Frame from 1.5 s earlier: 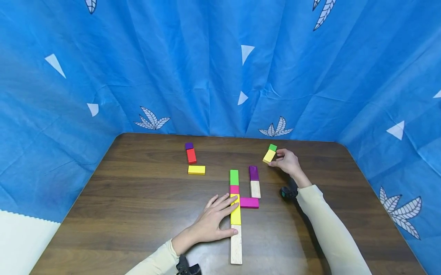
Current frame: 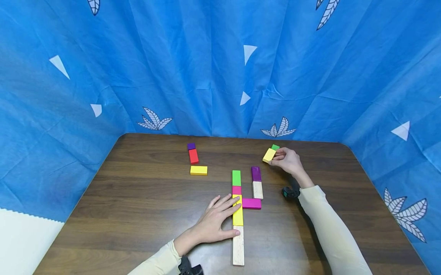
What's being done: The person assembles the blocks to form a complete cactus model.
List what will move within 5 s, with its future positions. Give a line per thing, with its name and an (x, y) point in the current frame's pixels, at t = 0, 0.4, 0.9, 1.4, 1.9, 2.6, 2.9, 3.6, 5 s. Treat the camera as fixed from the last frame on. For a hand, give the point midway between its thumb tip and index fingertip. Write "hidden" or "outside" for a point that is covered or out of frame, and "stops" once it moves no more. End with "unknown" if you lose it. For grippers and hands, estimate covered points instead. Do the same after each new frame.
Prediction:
pale yellow rectangular block: (269, 155) (256, 153) (243, 158) (240, 161) (238, 162) stops
right hand: (274, 157) (260, 155) (247, 160) (243, 164) (242, 165) (242, 165) (241, 165) (252, 155) (278, 149)

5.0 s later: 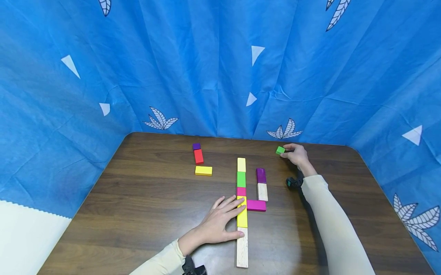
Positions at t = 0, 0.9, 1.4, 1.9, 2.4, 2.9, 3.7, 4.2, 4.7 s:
small green square block: (280, 150) (266, 145) (247, 147) (242, 151) stops
right hand: (284, 151) (269, 146) (251, 147) (245, 151) (243, 154) (242, 155) (257, 153) (267, 171) (264, 185)

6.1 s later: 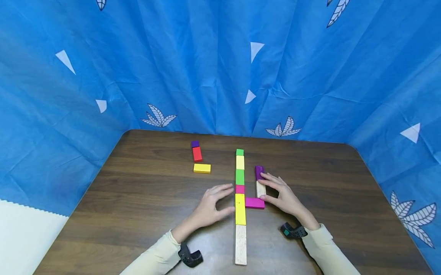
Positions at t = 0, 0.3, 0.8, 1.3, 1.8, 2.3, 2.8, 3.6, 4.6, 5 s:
bright yellow rectangular block: (202, 168) (202, 168) (202, 168) (202, 168) (207, 169) (221, 174) (227, 176) stops
left hand: (233, 200) (201, 166) (198, 168) (196, 169) (200, 170) (214, 174) (221, 177) stops

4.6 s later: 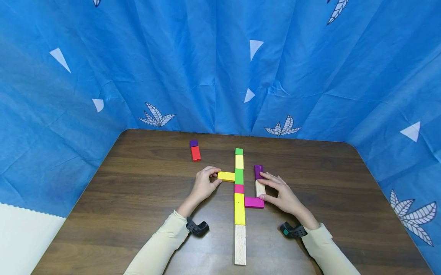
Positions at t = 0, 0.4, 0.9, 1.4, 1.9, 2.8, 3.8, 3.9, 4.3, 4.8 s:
red rectangular block: (196, 154) (196, 154) (196, 154) (196, 154) (196, 153) (208, 156) (219, 163) stops
left hand: (220, 177) (220, 177) (217, 170) (191, 154) (192, 156) (202, 157) (215, 165) stops

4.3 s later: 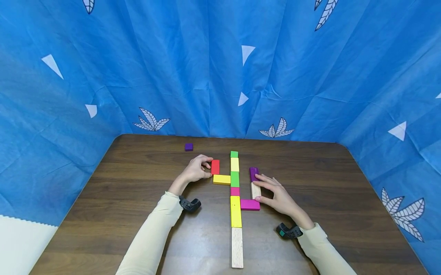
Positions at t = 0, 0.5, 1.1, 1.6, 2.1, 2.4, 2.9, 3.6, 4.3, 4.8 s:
small dark purple square block: (189, 147) (189, 147) (189, 147) (189, 147) (189, 146) (189, 147) (191, 147) (213, 153) (214, 156) (215, 157)
left hand: (211, 168) (211, 168) (202, 158) (185, 144) (185, 147) (184, 148) (187, 147) (209, 154) (210, 157) (210, 157)

